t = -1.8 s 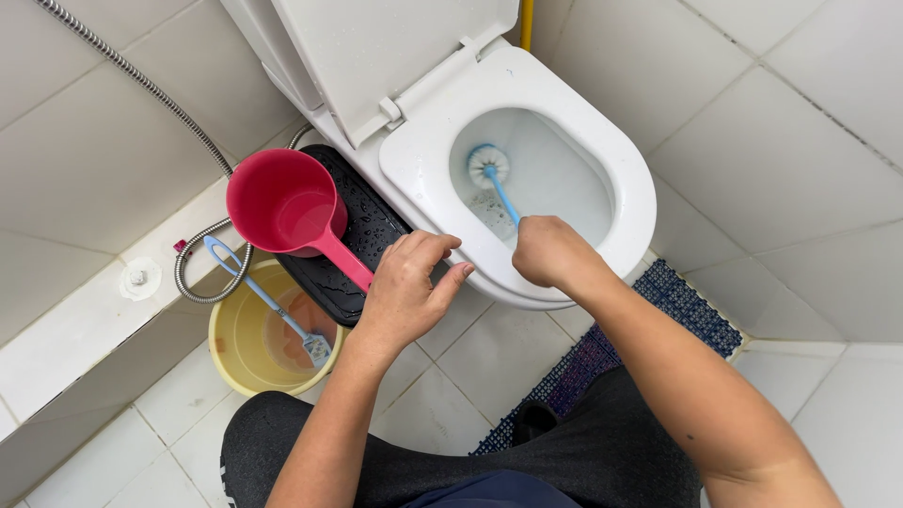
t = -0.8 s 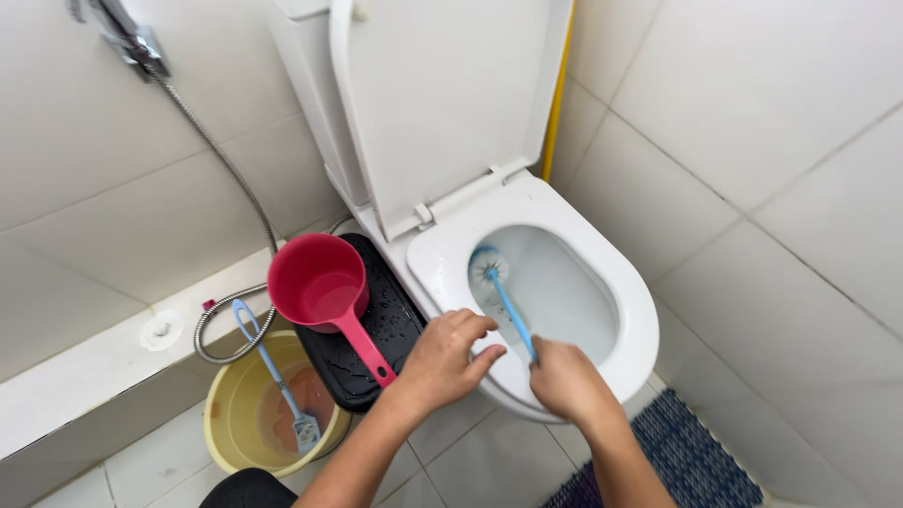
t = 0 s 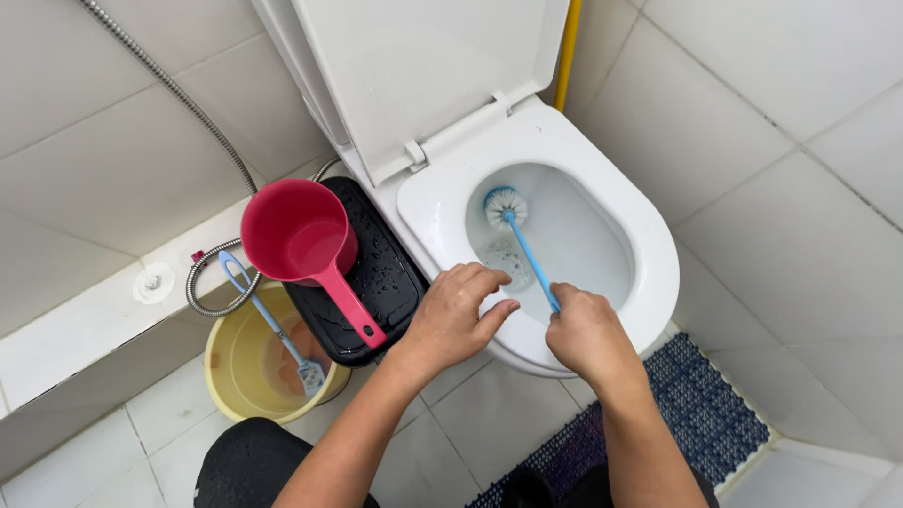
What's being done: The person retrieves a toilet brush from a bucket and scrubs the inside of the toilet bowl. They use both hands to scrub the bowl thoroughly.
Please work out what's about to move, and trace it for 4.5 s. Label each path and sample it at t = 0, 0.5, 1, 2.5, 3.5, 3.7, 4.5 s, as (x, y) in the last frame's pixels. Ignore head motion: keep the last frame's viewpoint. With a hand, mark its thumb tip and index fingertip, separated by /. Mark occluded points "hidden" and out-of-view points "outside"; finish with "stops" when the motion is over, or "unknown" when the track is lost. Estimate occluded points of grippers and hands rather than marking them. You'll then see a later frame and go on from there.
blue toilet brush with round white head: (529, 254) (514, 239) (553, 272) (528, 271) (540, 271) (556, 288) (543, 277)
left hand: (516, 306)/(506, 285) (538, 291)/(551, 273) (555, 282)/(557, 270) (491, 280)/(494, 232) (502, 286)/(504, 242) (504, 287)/(507, 242) (513, 292)/(516, 249)
right hand: (563, 314)/(553, 283) (564, 301)/(561, 285) (593, 285)/(573, 273) (577, 250)/(555, 286) (585, 249)/(562, 259) (634, 288)/(583, 294) (595, 253)/(560, 280)

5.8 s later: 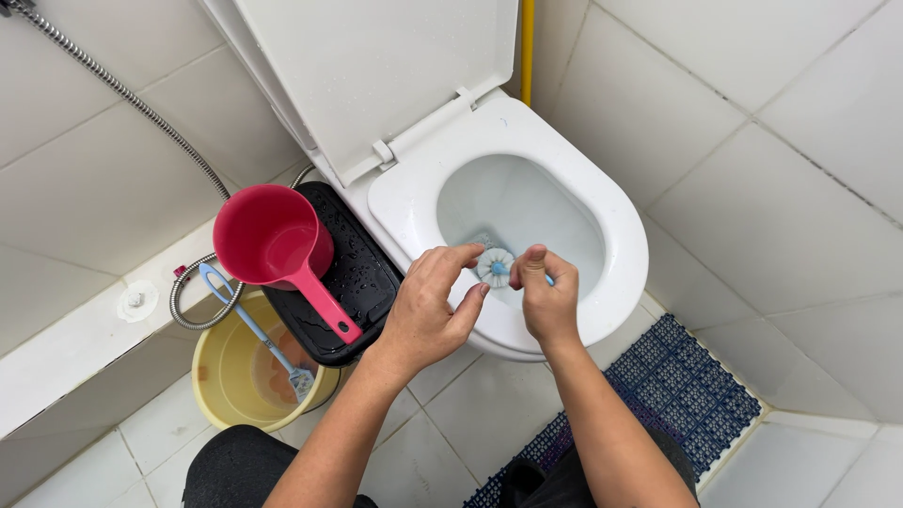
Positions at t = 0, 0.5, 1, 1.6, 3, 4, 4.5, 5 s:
blue toilet brush with round white head: (516, 272) (519, 270) (521, 276) (573, 281) (610, 270) (625, 256) (593, 245) (583, 236)
right hand: (534, 251)/(518, 286) (542, 241)/(528, 284) (514, 256)/(520, 296) (589, 243)/(579, 287) (679, 232)/(655, 268) (682, 256)/(682, 267) (640, 261)/(630, 261) (638, 263)/(628, 271)

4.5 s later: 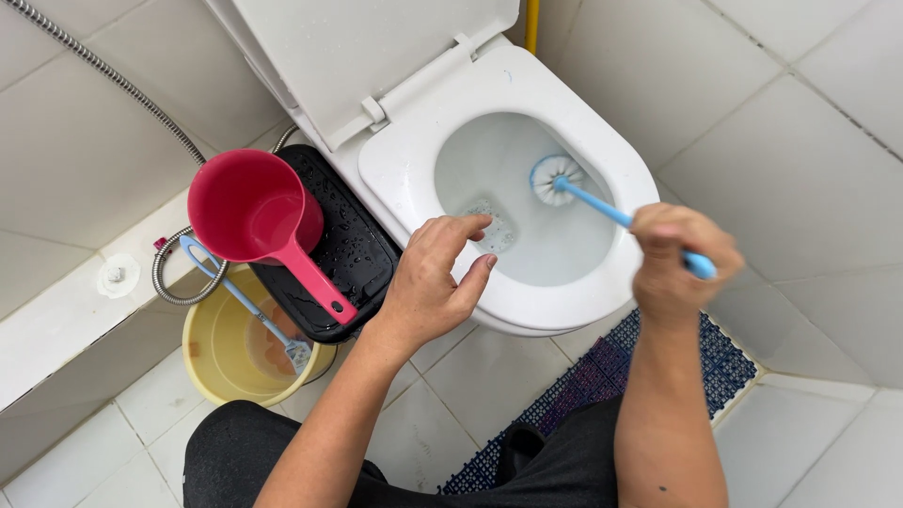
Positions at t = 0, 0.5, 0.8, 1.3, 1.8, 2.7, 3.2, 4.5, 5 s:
blue toilet brush with round white head: (611, 212) (600, 202) (606, 222) (539, 185) (556, 167) (516, 175) (505, 182) (503, 193) (500, 201)
left hand: (489, 260)/(489, 220) (484, 258)/(481, 219) (555, 263)/(560, 218) (577, 200)/(579, 193) (597, 203)/(606, 189) (551, 205)/(544, 203) (542, 212)/(533, 213) (542, 221)/(526, 227) (539, 222)/(523, 230)
right hand: (662, 231)/(649, 230) (661, 234)/(645, 240) (654, 234)/(638, 244) (581, 203)/(581, 206) (597, 201)/(597, 198) (553, 196)/(552, 200) (540, 207)/(541, 208) (545, 214)/(541, 221) (545, 223)/(541, 226)

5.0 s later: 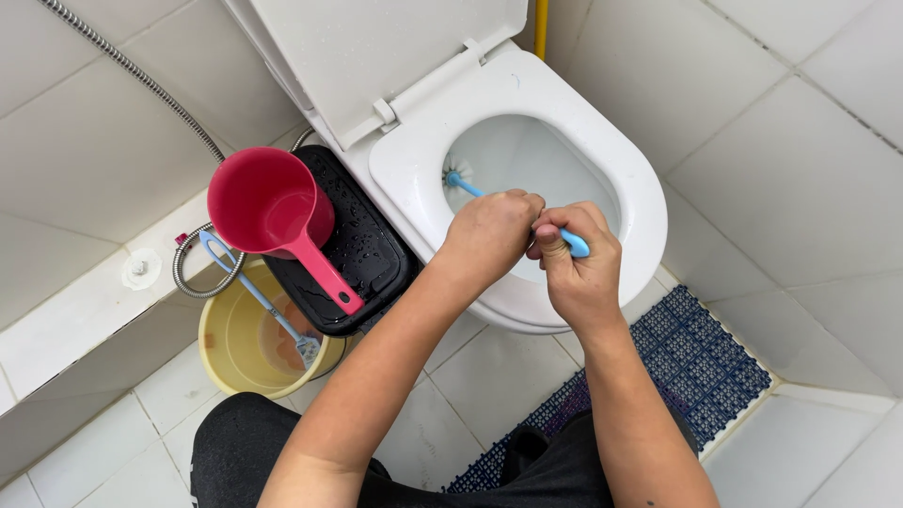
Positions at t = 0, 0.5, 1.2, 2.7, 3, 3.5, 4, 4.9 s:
blue toilet brush with round white head: (499, 203) (507, 223) (508, 223) (514, 228) (529, 244) (549, 255) (563, 259) (572, 248)
left hand: (538, 224)/(522, 231) (537, 230)/(527, 238) (536, 238)/(531, 252) (525, 238)/(531, 239) (552, 260)/(550, 256) (577, 270)/(575, 261) (591, 272)/(594, 264) (610, 259)/(609, 255)
right hand: (540, 223)/(537, 226) (556, 223)/(548, 230) (528, 218)/(530, 225) (517, 214)/(527, 220) (532, 224)/(543, 234) (557, 232)/(569, 236) (574, 239)/(585, 247) (620, 224)/(626, 228)

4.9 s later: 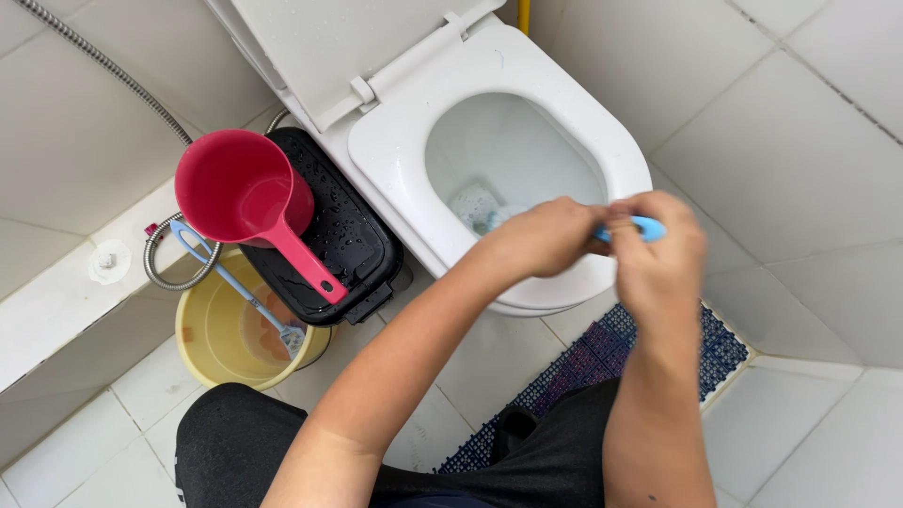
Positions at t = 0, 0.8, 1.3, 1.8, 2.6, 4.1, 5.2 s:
blue toilet brush with round white head: (567, 230) (563, 220) (551, 224) (554, 228) (544, 225) (544, 229) (621, 236)
left hand: (605, 240)/(604, 236) (604, 233)/(595, 228) (573, 232)/(579, 234) (566, 234)/(567, 241) (563, 233)/(550, 245) (567, 243)/(565, 247) (630, 258)/(630, 262)
right hand: (617, 205)/(623, 209) (631, 180)/(615, 195) (606, 184)/(594, 200) (588, 184)/(576, 200) (569, 193)/(559, 196) (582, 204)/(567, 210) (677, 217)/(659, 219)

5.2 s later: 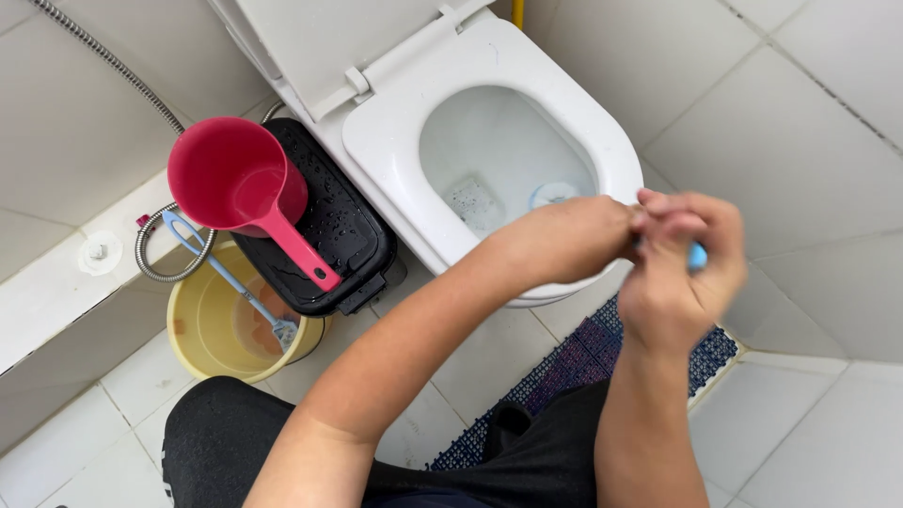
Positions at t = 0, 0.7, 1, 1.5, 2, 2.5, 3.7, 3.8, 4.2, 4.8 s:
blue toilet brush with round white head: (614, 226) (557, 202) (570, 179) (540, 167) (525, 158) (503, 163) (495, 185) (492, 186) (505, 193) (531, 212)
left hand: (623, 249)/(623, 254) (577, 219)/(579, 225) (581, 201)/(576, 207) (554, 180)/(544, 188) (535, 171)/(538, 173) (499, 176)/(498, 183) (503, 198)/(490, 203) (495, 200)/(492, 207) (508, 214)/(499, 221) (541, 226)/(543, 224)
right hand: (666, 204)/(649, 207) (590, 181)/(616, 221) (586, 171)/(616, 211) (559, 144)/(589, 180) (531, 138)/(564, 171) (509, 144)/(541, 177) (494, 172)/(535, 200) (487, 173)/(525, 198) (497, 179)/(536, 207) (534, 191)/(569, 224)

